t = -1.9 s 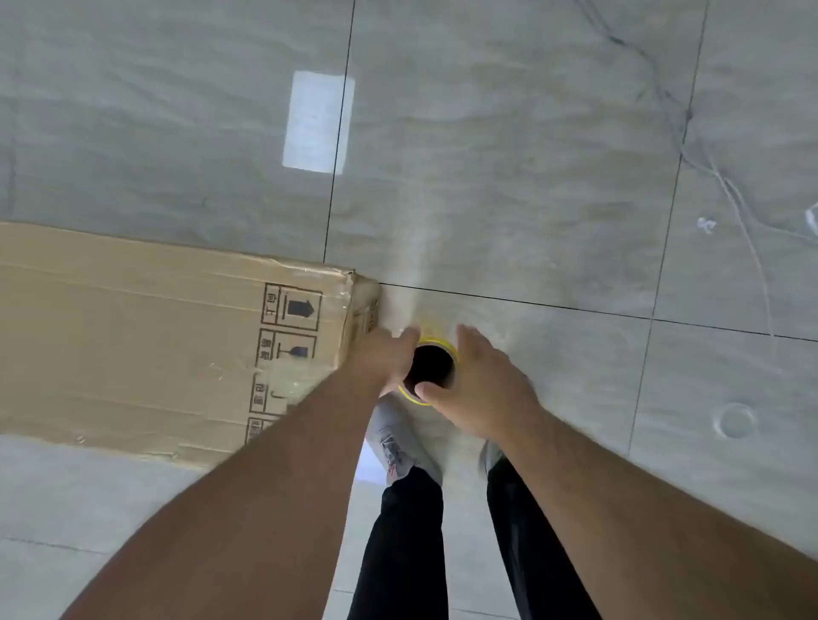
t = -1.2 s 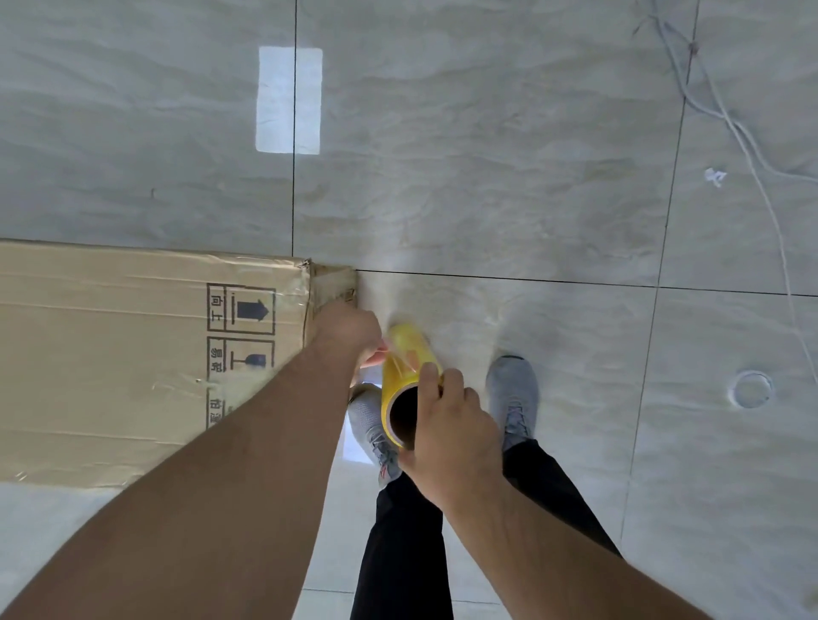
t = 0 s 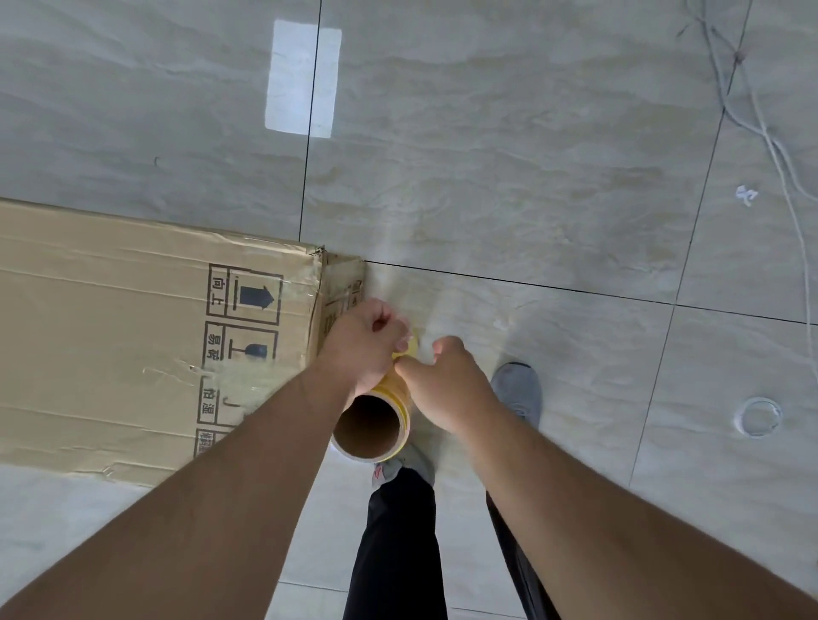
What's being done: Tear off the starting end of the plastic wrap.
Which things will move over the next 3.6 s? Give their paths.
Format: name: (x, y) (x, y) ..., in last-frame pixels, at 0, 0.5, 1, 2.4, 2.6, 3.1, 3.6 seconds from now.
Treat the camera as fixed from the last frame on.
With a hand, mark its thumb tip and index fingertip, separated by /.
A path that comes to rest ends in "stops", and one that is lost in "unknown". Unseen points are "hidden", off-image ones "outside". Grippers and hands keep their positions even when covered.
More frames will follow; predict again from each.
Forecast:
yellow roll of plastic wrap: (381, 399) (388, 404) (390, 421) (380, 386) (383, 385) (384, 394) (367, 398)
left hand: (402, 321)/(403, 332) (375, 448)/(398, 411) (384, 465)/(398, 399) (385, 458)/(410, 423) (390, 429)/(419, 411) (364, 437)/(381, 373) (355, 436)/(365, 382)
right hand: (397, 352)/(426, 350) (453, 368)/(447, 369) (469, 370)/(467, 373) (411, 314)/(423, 324) (473, 324)/(474, 335) (432, 348)/(435, 357) (417, 355)/(423, 364)

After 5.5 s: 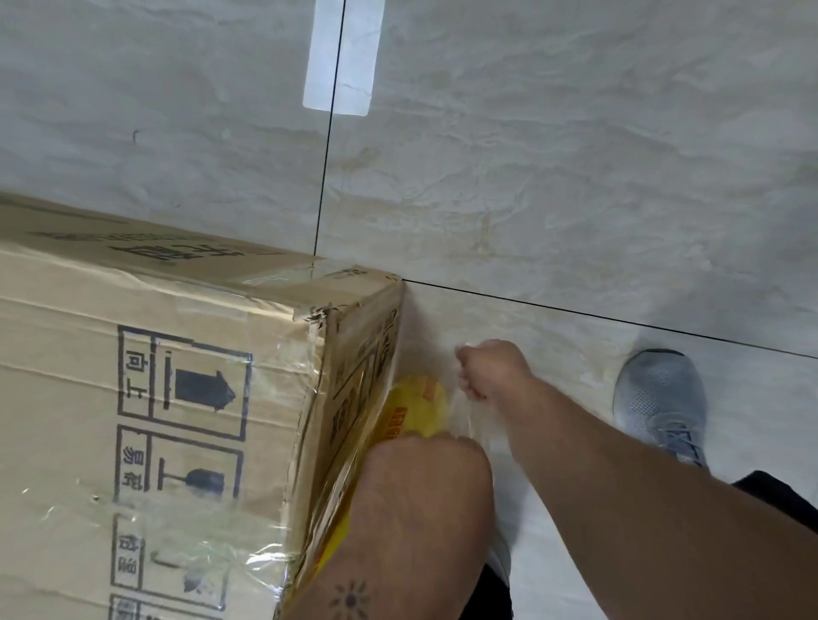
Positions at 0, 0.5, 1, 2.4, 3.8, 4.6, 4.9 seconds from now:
right hand: (455, 352)/(462, 363) (474, 330)/(465, 332) (439, 314)/(437, 320) (401, 254)/(407, 272) (404, 340)/(383, 327) (402, 254)/(372, 285) (411, 229)/(392, 273)

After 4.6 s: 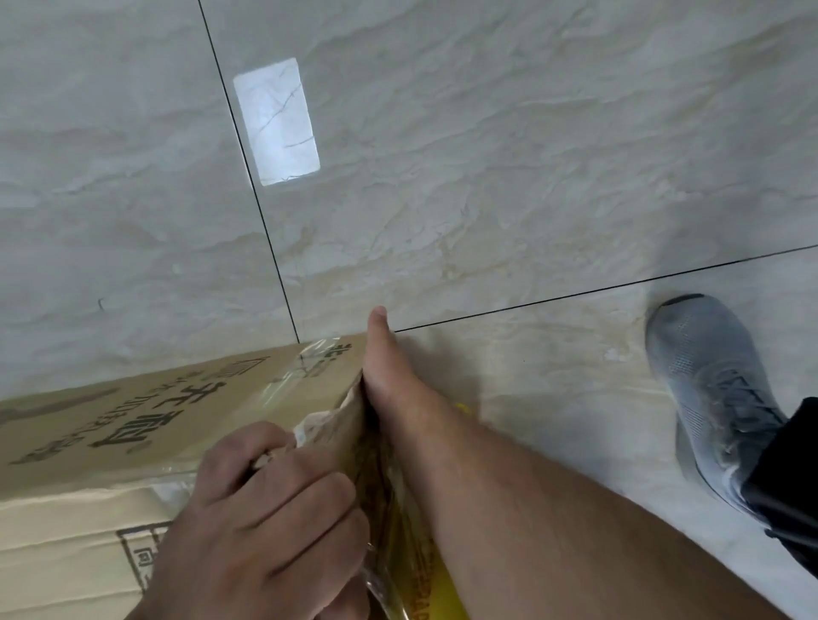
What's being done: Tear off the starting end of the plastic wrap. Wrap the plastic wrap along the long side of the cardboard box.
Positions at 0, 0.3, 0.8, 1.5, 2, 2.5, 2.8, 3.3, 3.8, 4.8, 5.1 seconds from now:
yellow roll of plastic wrap: (428, 550) (428, 550) (428, 550) (440, 532) (440, 534) (454, 508) (453, 525) (462, 538) (460, 538) (474, 522) (501, 554)
left hand: (350, 496)/(356, 505) (353, 504)/(361, 504) (328, 560)/(338, 525) outside outside outside outside/(398, 562) (381, 611)/(421, 555) (380, 598)/(399, 556) (389, 593)/(393, 569) (387, 600)/(398, 586)
right hand: (375, 314)/(366, 345) (371, 290)/(377, 331) (346, 465)/(260, 527) outside outside outside outside outside outside outside outside

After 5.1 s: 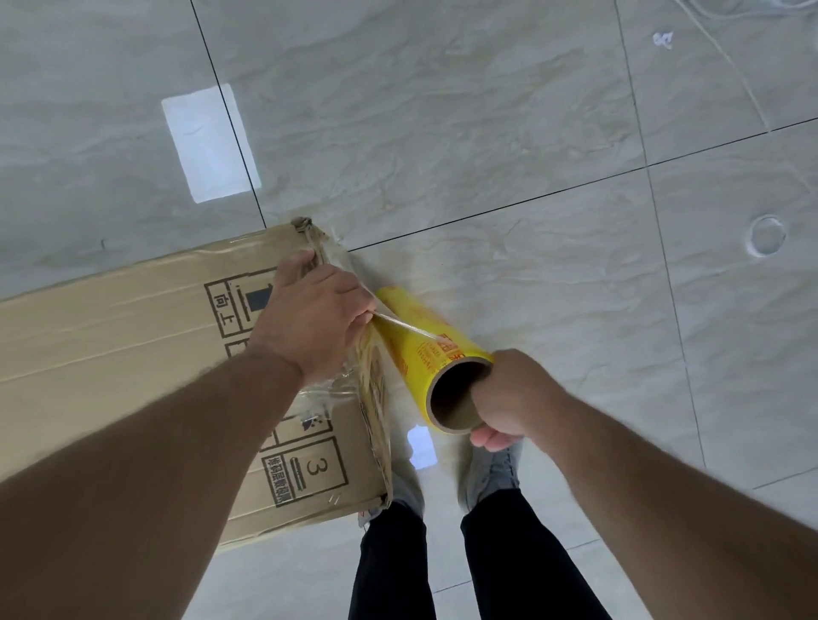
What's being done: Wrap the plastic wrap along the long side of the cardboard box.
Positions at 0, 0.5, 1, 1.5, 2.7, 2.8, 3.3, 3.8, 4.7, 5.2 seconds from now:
yellow roll of plastic wrap: (432, 355) (425, 369) (433, 361) (445, 371) (454, 437) (456, 452) (453, 445) (452, 496) (475, 521) (431, 577)
left hand: (365, 311)/(370, 309) (378, 345)/(385, 329) (413, 397)/(417, 328) (435, 420)/(431, 360) (388, 405)/(391, 363) (386, 411)/(397, 378) (392, 420)/(386, 390) (377, 466)/(386, 425) (414, 518)/(449, 449) (370, 495)/(394, 474)
right hand: (490, 395)/(477, 400) (440, 411)/(431, 424) (454, 399)/(460, 383) (486, 391)/(488, 381) (491, 446)/(478, 428) (481, 456)/(472, 441) (489, 478)/(476, 438) (487, 497)/(470, 470) (512, 542)/(498, 515) (457, 591)/(449, 560)

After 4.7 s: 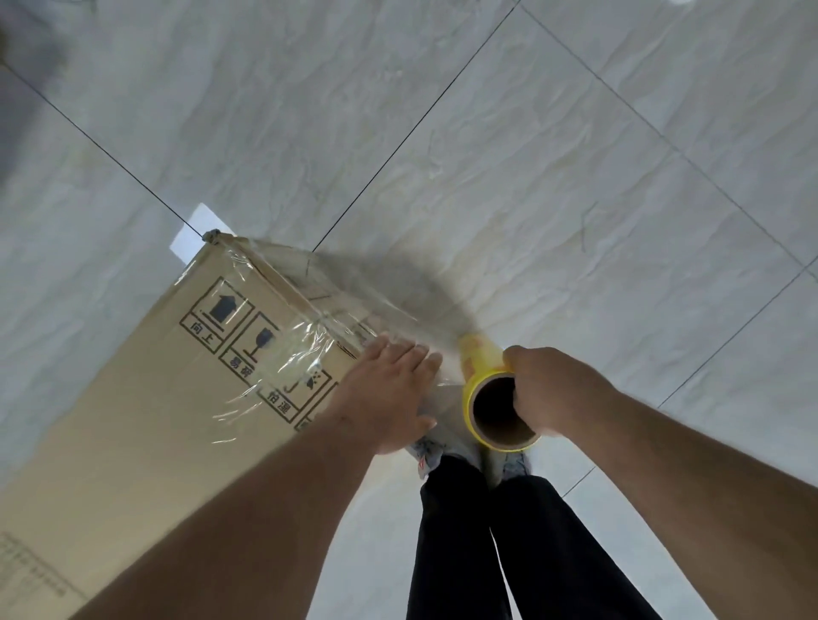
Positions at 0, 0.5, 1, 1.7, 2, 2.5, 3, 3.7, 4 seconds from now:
yellow roll of plastic wrap: (493, 390) (486, 457) (478, 448) (471, 495) (464, 500) (451, 515) (436, 545) (415, 542) (395, 579)
left hand: (437, 413)/(441, 344) (401, 417)/(417, 393) (399, 410)/(415, 387) (406, 426)/(418, 413) (406, 431)/(411, 407) (411, 435)/(433, 414) (394, 444)/(409, 430) (383, 482)/(412, 464) (364, 474)/(384, 452)
right hand: (533, 388)/(513, 375) (512, 456)/(499, 437) (512, 475)/(502, 424) (486, 508)/(468, 475) (492, 518)/(482, 480) (477, 540)/(475, 486) (462, 572)/(456, 514) (427, 578)/(443, 516) (403, 608)/(401, 554)

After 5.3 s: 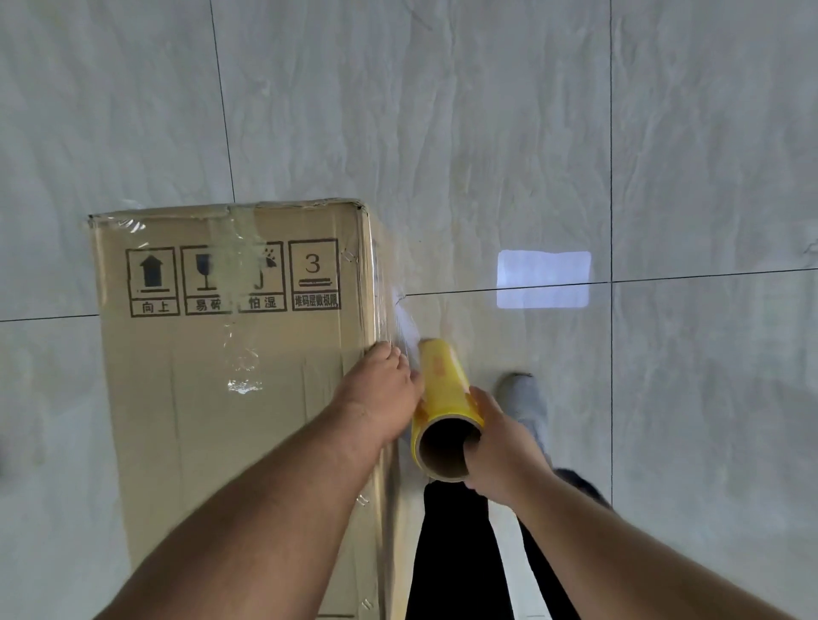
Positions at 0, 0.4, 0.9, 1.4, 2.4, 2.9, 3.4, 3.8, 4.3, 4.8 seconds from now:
yellow roll of plastic wrap: (445, 407) (460, 431) (438, 480) (442, 493) (428, 524) (423, 553) (428, 557) (436, 582) (428, 596) outside
left hand: (400, 388)/(408, 355) (409, 411)/(423, 374) (403, 442)/(409, 401) (397, 457)/(405, 420) (392, 509)/(395, 485) (388, 537)/(385, 533) (389, 535)/(389, 524) (391, 557)/(401, 521) (393, 588)/(389, 564) (387, 606)/(396, 568)
right hand: (474, 438)/(468, 380) (493, 447)/(463, 395) (458, 482)/(428, 425) (475, 512)/(442, 456) (455, 542)/(447, 504) (437, 558)/(434, 513) (457, 572)/(446, 515) (466, 605)/(446, 554) (452, 614)/(446, 549) outside/(437, 583)

